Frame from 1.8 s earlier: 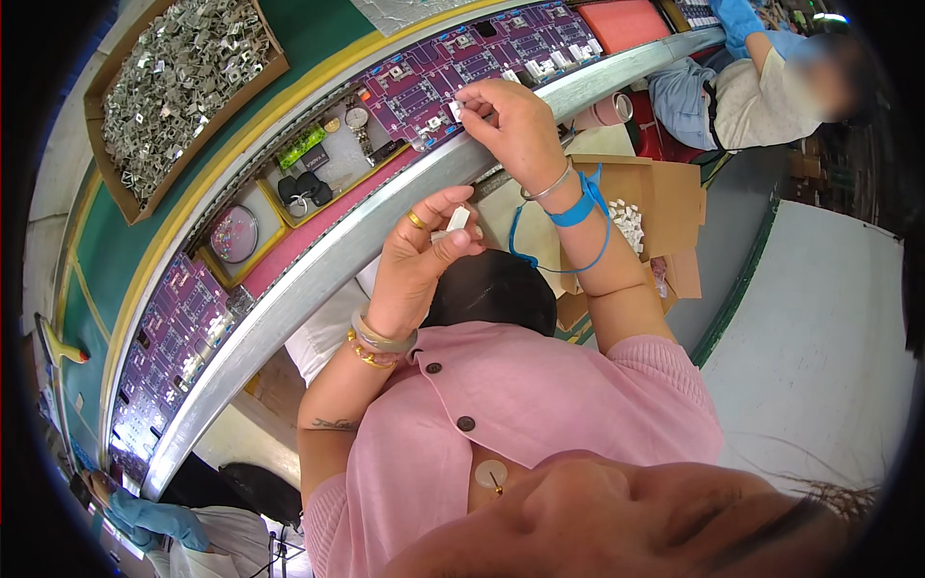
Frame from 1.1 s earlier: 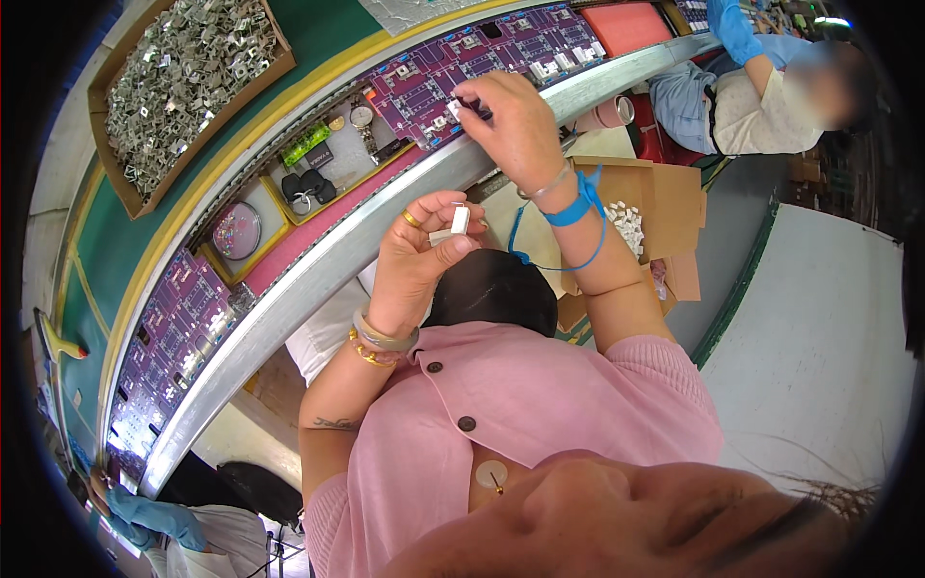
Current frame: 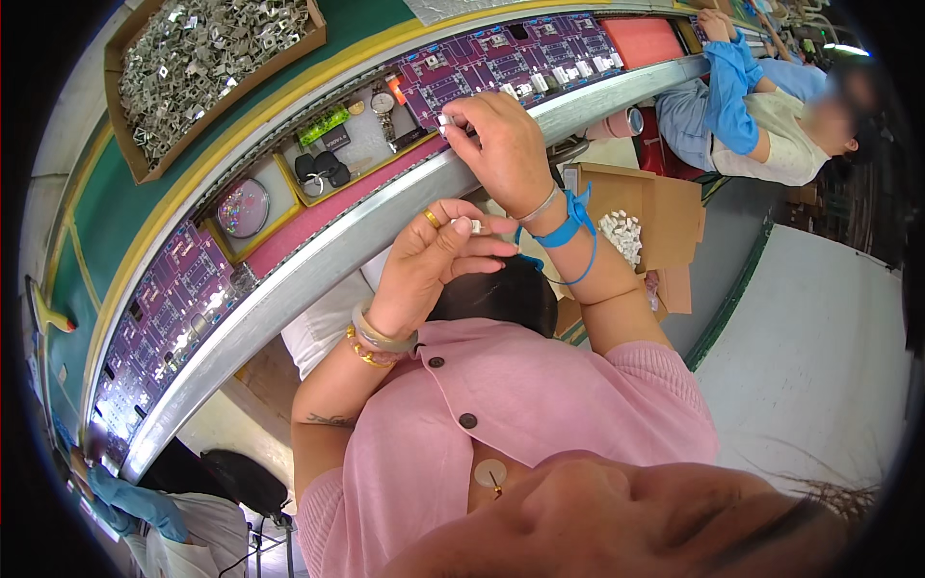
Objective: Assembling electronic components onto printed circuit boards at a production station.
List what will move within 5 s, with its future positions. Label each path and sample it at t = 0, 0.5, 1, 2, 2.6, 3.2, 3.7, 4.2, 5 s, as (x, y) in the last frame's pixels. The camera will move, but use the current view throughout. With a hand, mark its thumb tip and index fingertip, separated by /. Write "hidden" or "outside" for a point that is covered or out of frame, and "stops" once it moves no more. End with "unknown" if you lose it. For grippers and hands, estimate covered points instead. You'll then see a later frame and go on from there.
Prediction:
purple circuit board panel: (507, 68) (507, 68) (507, 68) (598, 55) (563, 51) stops
purple circuit board panel: (168, 303) (168, 303) (168, 303) (172, 280) (261, 209) stops
small white plastic connector: (474, 227) (460, 231) (597, 188) hidden hidden hidden hidden hidden hidden
small metal terminal clip: hidden hidden hidden hidden hidden (198, 119) (288, 252) (353, 321) (349, 305)
small metal terminal clip: hidden hidden hidden hidden hidden (223, 30) (296, 250) (360, 321) (358, 302)
left hand: (463, 217)/(484, 215) (473, 237)/(473, 198) (508, 259)/(491, 197) (156, 336)/(131, 342) (185, 76)/(180, 62) (200, 134)/(193, 115) (316, 254)/(279, 236) (379, 331)/(349, 315) (375, 311)/(349, 286)
right hand: (453, 133)/(455, 117) (457, 132)/(460, 116) (599, 194)/(602, 186) (480, 76)/(482, 59) (220, 42)/(218, 38) (223, 29)/(212, 18) (287, 242)/(328, 260) (355, 304)/(388, 334) (355, 287)/(363, 330)

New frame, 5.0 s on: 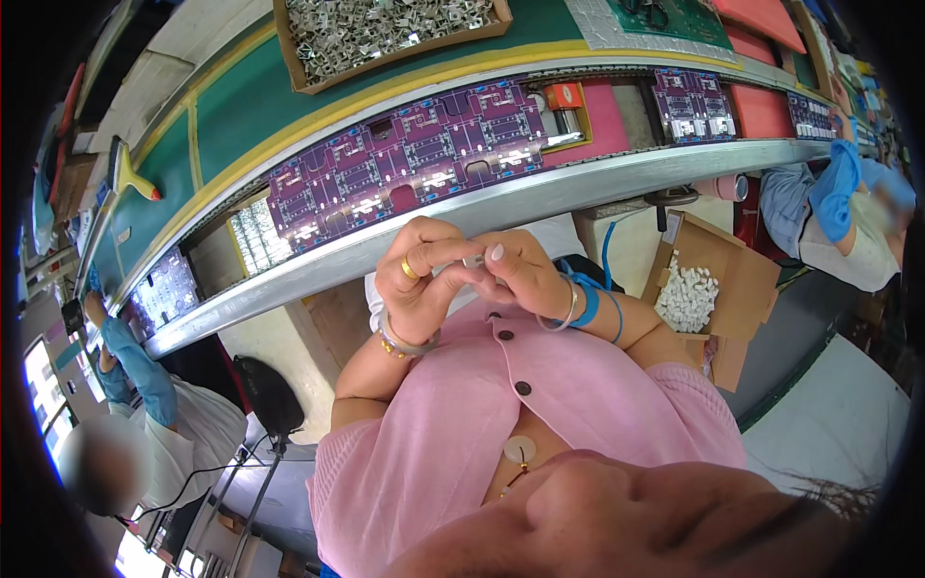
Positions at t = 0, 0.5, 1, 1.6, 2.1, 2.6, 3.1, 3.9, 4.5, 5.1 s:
small metal terminal clip: (470, 262) (487, 292) (496, 281) (463, 259) (408, 256) (407, 138) (420, 118) stops
small metal terminal clip: (478, 262) (496, 292) (504, 279) (476, 258) (538, 239) (531, 204) (527, 202) (498, 99) stops
small metal terminal clip: hidden hidden hidden hidden hidden hidden hidden hidden (361, 44) (362, 102)
left hand: (489, 275)/(477, 245) (508, 300)/(499, 269) (516, 302)/(501, 268) (487, 270)/(470, 242) (412, 248)/(408, 230) (406, 144)/(403, 128) (421, 129)/(418, 116) (355, 32)/(351, 26) (354, 50)/(359, 32) (364, 118)/(365, 93)
right hand: (484, 247)/(471, 287) (507, 279)/(493, 309) (501, 258)/(513, 310) (489, 260)/(490, 273) (556, 219)/(535, 254) (533, 208)/(519, 192) (534, 210)/(528, 194) (510, 107)/(509, 95) (506, 107)/(507, 96) (427, 54)/(426, 43)

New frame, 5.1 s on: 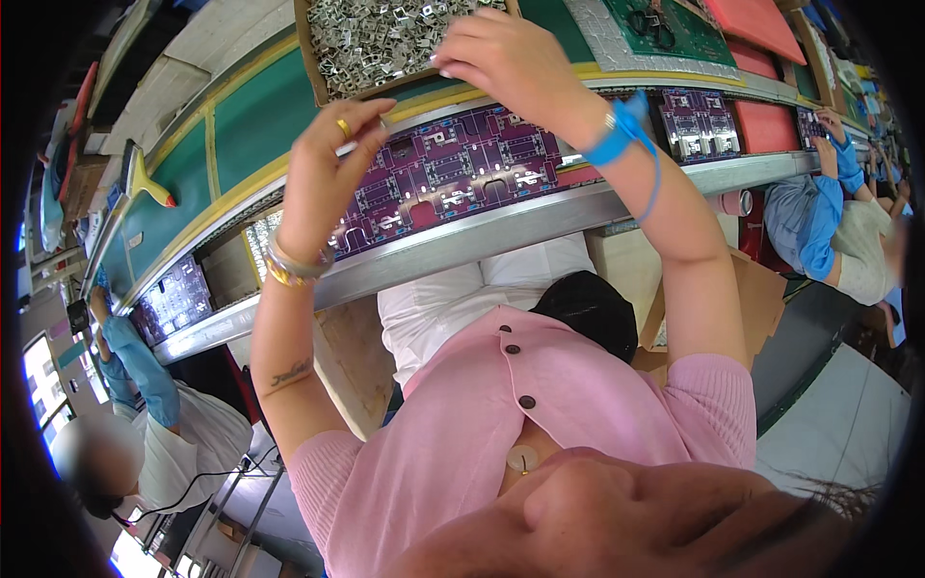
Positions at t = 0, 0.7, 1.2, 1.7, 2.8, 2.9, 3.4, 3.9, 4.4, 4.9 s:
small metal terminal clip: (386, 118) (456, 195) (454, 198) (454, 198) hidden hidden hidden hidden hidden hidden
small metal terminal clip: hidden (444, 62) (543, 160) (531, 175) hidden hidden hidden hidden hidden hidden
small metal terminal clip: hidden hidden hidden (329, 65) (370, 182) (372, 173) (384, 158) stops
small metal terminal clip: hidden hidden hidden hidden hidden (394, 26) (459, 117) (480, 137) (452, 137) (451, 134)
small metal terminal clip: hidden hidden hidden hidden hidden hidden hidden hidden (373, 42) (364, 179)
left hand: (387, 135)/(389, 110) (456, 207)/(455, 190) (370, 76)/(356, 75) (330, 81)/(326, 66) (374, 192)/(369, 176) (375, 181)/(372, 165) (380, 166)/(378, 155) (373, 60)/(376, 47) (372, 51)/(376, 33) (364, 191)/(358, 170)
right hand: (449, 74)/(448, 63) (452, 66)/(451, 54) (550, 170)/(546, 151) (549, 186)/(538, 172) (403, 31)/(410, 19) (406, 26)/(412, 17) (468, 123)/(459, 106) (490, 144)/(488, 129) (462, 143)/(463, 134) (417, 51)/(421, 44)

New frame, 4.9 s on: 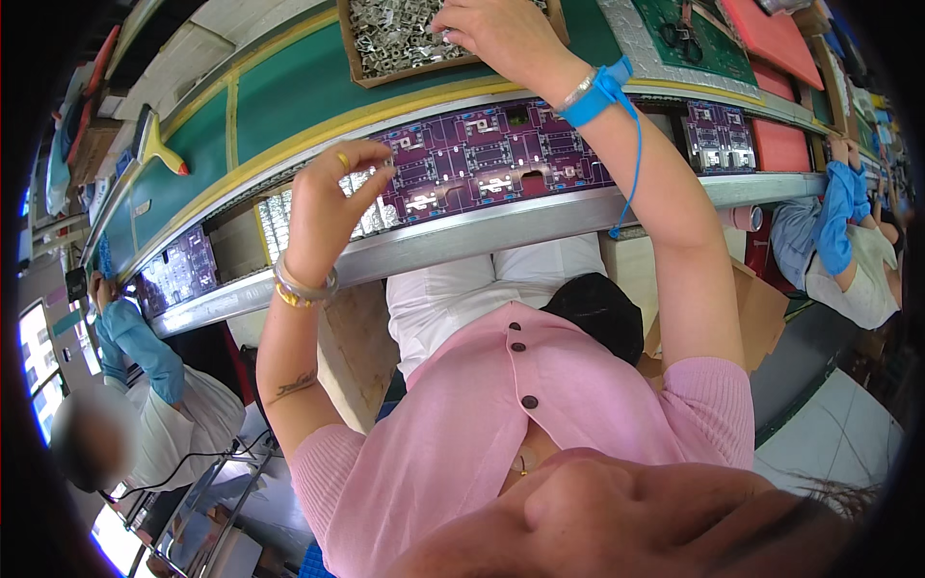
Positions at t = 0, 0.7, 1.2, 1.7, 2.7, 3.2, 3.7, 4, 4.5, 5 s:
purple circuit board panel: (517, 147) (517, 147) (517, 147) (517, 147) (649, 142) (712, 135) (722, 139) stops
purple circuit board panel: (178, 270) (178, 270) (178, 270) (178, 270) (178, 270) (177, 283) (301, 210) (436, 163) stops
small metal terminal clip: (389, 162) (425, 198) (420, 201) (420, 201) hidden hidden hidden hidden hidden hidden
small metal terminal clip: (441, 35) (457, 41) (520, 162) (521, 181) hidden hidden hidden hidden hidden hidden
small metal terminal clip: hidden hidden hidden hidden hidden hidden hidden (450, 10) (493, 98) (490, 121)
small metal terminal clip: hidden hidden hidden hidden hidden hidden hidden hidden (403, 3) (347, 156)
left hand: (389, 174)/(384, 152) (418, 211)/(416, 195) (397, 196)/(378, 188) (421, 192)/(398, 184) (419, 165)/(399, 146) (174, 265)/(161, 281) (292, 239)/(254, 225) (385, 155)/(362, 127) (403, 9)/outside (337, 169)/(345, 156)
right hand: (454, 38)/(458, 32) (454, 55)/(457, 39) (527, 175)/(510, 151) (539, 189)/(535, 180) (555, 196)/(542, 167) (630, 153)/(612, 125) (460, 13)/(448, 4) (457, 20)/(452, 7) (505, 107)/(495, 92) (495, 133)/(493, 120)

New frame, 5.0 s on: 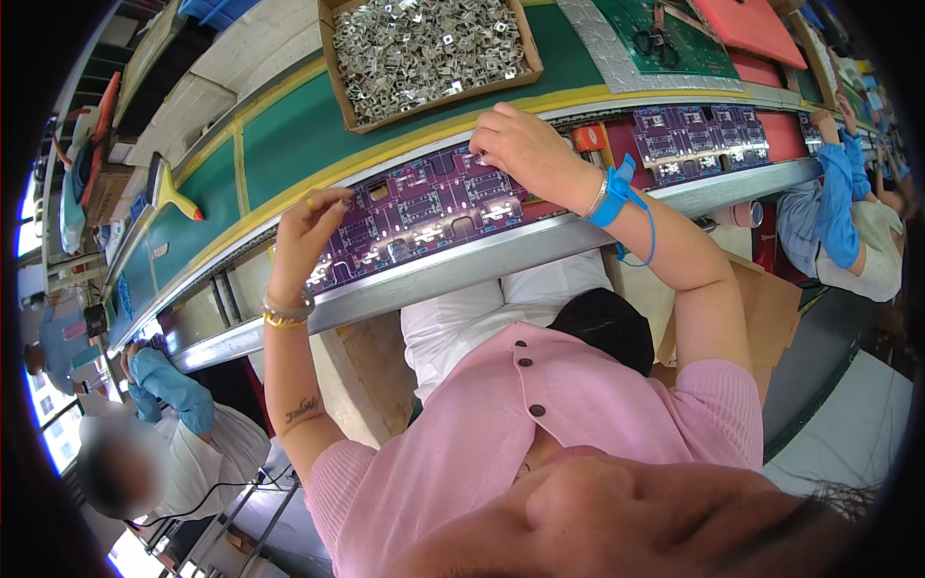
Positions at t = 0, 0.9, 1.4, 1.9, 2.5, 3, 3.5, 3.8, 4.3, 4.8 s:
purple circuit board panel: (409, 211) (409, 211) (409, 211) (409, 211) (409, 211) (409, 211) (409, 211) (409, 211) (440, 197) (517, 174)
small metal terminal clip: (478, 155) (512, 147) (512, 147) (512, 147) (512, 147) (512, 147) (512, 147) (512, 147) (512, 147) hidden
small metal terminal clip: (348, 199) (432, 176) (440, 165) (445, 165) (445, 165) (445, 165) (445, 165) (445, 165) (445, 165) hidden
small metal terminal clip: hidden hidden hidden (452, 68) (519, 164) (534, 185) (541, 198) (529, 203) (532, 201) hidden
small metal terminal clip: hidden hidden hidden (413, 60) (438, 128) (461, 224) (465, 222) (465, 222) (465, 222) hidden
left hand: (341, 211)/(347, 199) (432, 183)/(429, 170) (443, 176)/(438, 166) (415, 64)/(411, 57) (433, 140)/(431, 127) (459, 231)/(462, 213) (365, 251)/(330, 222) unknown
right hand: (485, 166)/(481, 154) (472, 68)/(469, 58) (486, 74)/(481, 66) (460, 75)/(463, 66) (516, 172)/(516, 157) (534, 196)/(538, 179) (549, 210)/(546, 193) (541, 207)/(541, 197) (551, 193)/(546, 182) (474, 47)/(468, 37)

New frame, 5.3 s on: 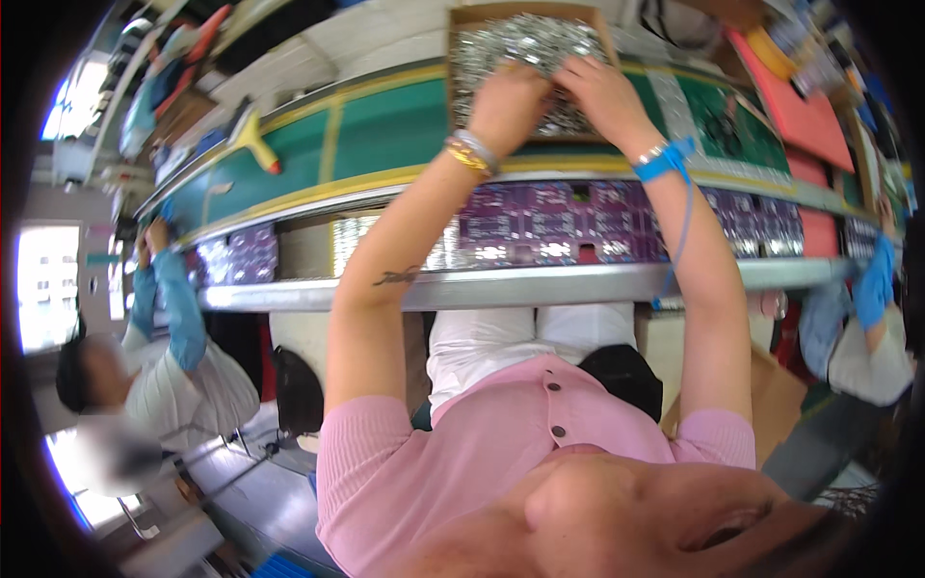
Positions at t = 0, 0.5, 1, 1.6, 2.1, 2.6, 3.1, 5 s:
purple circuit board panel: (749, 223) (749, 223) (749, 223) (749, 223) (749, 223) (749, 223) (749, 223) (838, 273)
purple circuit board panel: (564, 221) (564, 221) (564, 221) (564, 221) (564, 221) (564, 221) (564, 221) (752, 221)
small metal terminal clip: hidden (563, 163) (554, 195) (572, 193) (572, 193) (572, 193) (572, 193) hidden
small metal terminal clip: hidden (473, 182) (470, 226) (494, 206) (509, 194) (513, 195) (513, 195) hidden
small metal terminal clip: hidden hidden hidden (561, 104) (570, 115) (582, 226) (576, 246) hidden
small metal terminal clip: hidden hidden hidden hidden hidden (519, 101) (520, 124) hidden
left hand: (545, 106)/(542, 96) (473, 189)/(480, 178) (461, 231)/(470, 220) (489, 219)/(490, 206) (509, 204)/(506, 191) (517, 101)/(517, 97) (515, 122)/(518, 111) (224, 243)/(223, 221)
right hand: (568, 96)/(562, 85) (573, 170)/(573, 156) (559, 206)/(561, 198) (571, 113)/(570, 104) (574, 124)/(573, 110) (586, 234)/(586, 219) (590, 254)/(589, 249) (698, 254)/(711, 241)

